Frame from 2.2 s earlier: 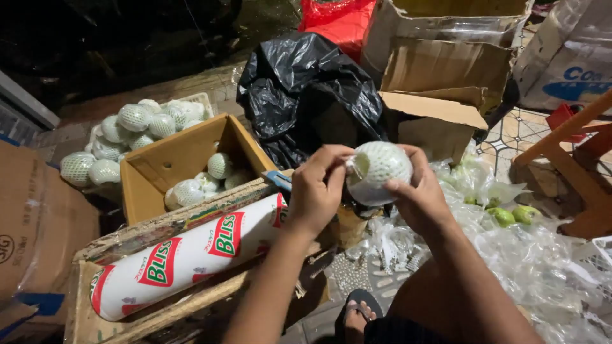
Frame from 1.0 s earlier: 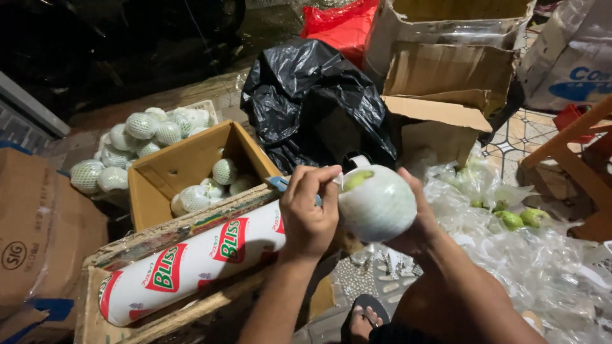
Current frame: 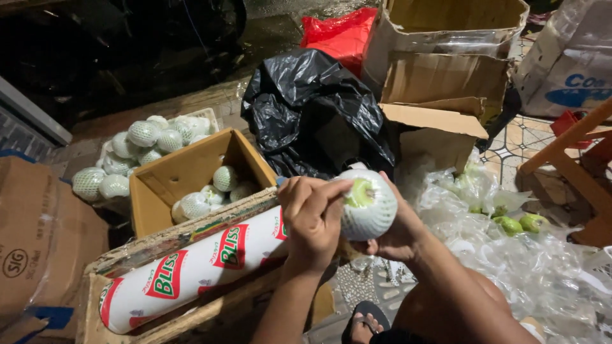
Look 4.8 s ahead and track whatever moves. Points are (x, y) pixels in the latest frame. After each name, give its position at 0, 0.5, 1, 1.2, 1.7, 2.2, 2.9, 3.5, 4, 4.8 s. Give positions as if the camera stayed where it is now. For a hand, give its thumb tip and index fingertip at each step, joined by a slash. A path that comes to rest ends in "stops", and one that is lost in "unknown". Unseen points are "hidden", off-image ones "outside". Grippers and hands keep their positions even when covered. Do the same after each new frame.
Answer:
green guava in white foam net and cling film: (365, 204) (373, 196) (382, 210) (374, 213) (369, 190) (385, 183) (354, 156) (347, 152) (346, 152) (349, 158)
left hand: (343, 187)/(350, 184) (353, 179)/(356, 172) (356, 192)/(355, 184) (345, 193)/(341, 184) (342, 197)/(357, 187) (371, 188)/(339, 172) (359, 153)/(351, 161) (359, 153)/(332, 155) (360, 152)/(328, 156) (366, 155)/(325, 149)
right hand: (383, 165)/(342, 209) (403, 161)/(345, 196) (401, 175)/(359, 189) (411, 181)/(354, 191) (374, 223)/(383, 162) (380, 216)/(411, 152) (400, 163)/(395, 179) (365, 183)/(369, 197) (381, 225)/(381, 233) (389, 172)/(383, 190)

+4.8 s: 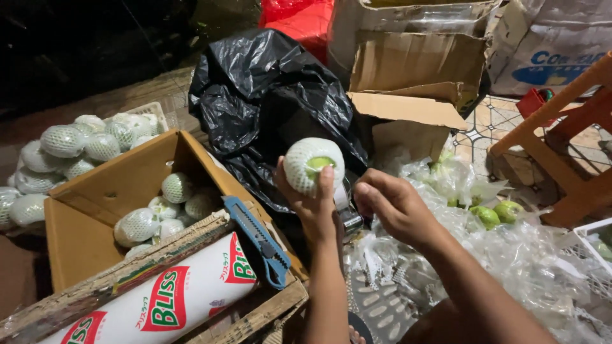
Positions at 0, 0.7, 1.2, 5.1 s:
green guava in white foam net and cling film: (314, 167) (332, 174) (327, 179) hidden
left hand: (333, 164)/(285, 157) (345, 183)/(303, 165) (330, 181)/(301, 171) outside
right hand: (361, 185)/(355, 207) (346, 176)/(345, 192) (340, 193)/(346, 210) unknown

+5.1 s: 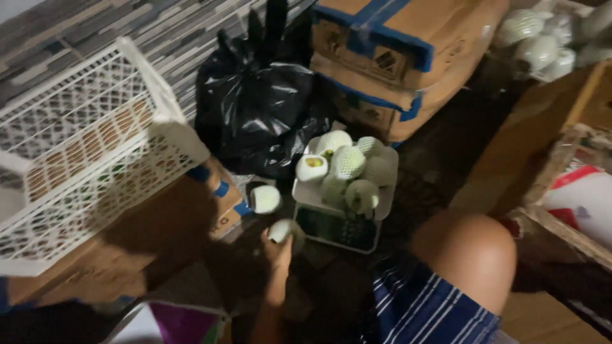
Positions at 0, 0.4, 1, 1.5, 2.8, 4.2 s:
green guava in white foam net: (285, 235) (416, 196) outside outside outside hidden
Bliss cling film roll: (585, 203) (585, 203) (585, 203) (585, 203) outside outside
left hand: (293, 227)/(265, 220) (366, 173)/(402, 159) outside outside outside outside

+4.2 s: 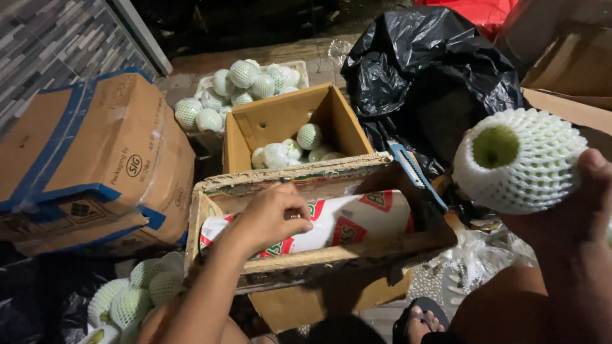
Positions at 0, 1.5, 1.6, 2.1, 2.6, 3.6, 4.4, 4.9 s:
green guava in white foam net: (520, 161) (548, 172) (548, 172) (536, 176) (423, 238) (429, 200) (431, 193) (434, 188)
Bliss cling film roll: (311, 226) (296, 230) (297, 230) (295, 231) (299, 229) (306, 229) (312, 225) (306, 229)
left hand: (309, 226)/(306, 223) (348, 214)/(375, 211) (347, 208)/(375, 203) (358, 203)/(379, 202) (387, 181)/(380, 183) (308, 196)/(304, 202) (267, 212)/(274, 216) (236, 175)/(242, 176)
right hand: (590, 156)/(522, 113) outside/(545, 130) outside/(542, 131) (598, 177)/(523, 133) (438, 249)/(385, 195) (453, 188)/(419, 189) (454, 174)/(418, 184) (460, 168)/(426, 178)

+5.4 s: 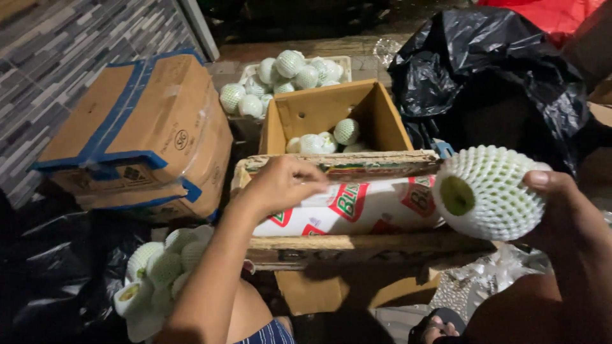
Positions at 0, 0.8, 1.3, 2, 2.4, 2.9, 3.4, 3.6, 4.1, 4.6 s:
green guava in white foam net: (491, 193) (533, 176) (484, 167) (473, 196) (405, 276) (387, 242) (353, 218) (361, 207) (352, 197) (358, 205)
Bliss cling film roll: (346, 206) (346, 206) (357, 215) (358, 213) (356, 203) (338, 200) (348, 207) (417, 204) (354, 215) (354, 215)
left hand: (329, 187)/(329, 188) (312, 134)/(307, 145) (336, 156)/(380, 151) (397, 157)/(401, 164) (399, 137)/(391, 157) (398, 109)/(406, 121) (402, 97)/(404, 119) (412, 168)/(417, 182) (391, 238)/(386, 226) (360, 283)/(365, 287)
right hand: (531, 177)/(482, 163) outside/(603, 143) (549, 131)/(475, 120) (524, 199)/(423, 141) (405, 272)/(378, 242) (393, 226)/(378, 225) (371, 191)/(345, 212) (375, 169)/(348, 189) (454, 176)/(356, 195) (385, 201)/(361, 196)

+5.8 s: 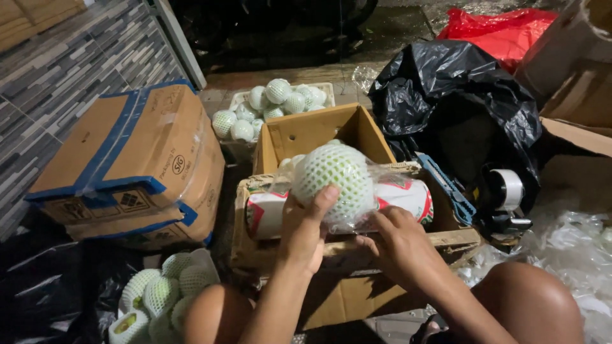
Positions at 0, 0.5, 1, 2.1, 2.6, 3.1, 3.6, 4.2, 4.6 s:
green guava in white foam net: (334, 183) (327, 169) (349, 192) (340, 177) (329, 159) (331, 150) (325, 138) (327, 132) (327, 132)
blue utility knife: (447, 189) (447, 189) (447, 189) (447, 189) (447, 189) (437, 177) (498, 154) (352, 196) (302, 176)
left hand: (333, 191)/(322, 172) (333, 192)/(313, 157) (341, 234)/(315, 173) (322, 157)/(316, 179) (339, 147)/(311, 155) (332, 154)/(309, 139) (321, 124)/(311, 132) (321, 108)/(322, 126) (323, 104)/(313, 130)
right hand: (359, 242)/(366, 220) (371, 216)/(361, 226) (381, 174)/(338, 187) (350, 197)/(356, 159) (348, 224)/(357, 215) (449, 205)/(454, 211) (527, 193)/(494, 174) (380, 207)/(389, 217) (321, 189)/(308, 179)

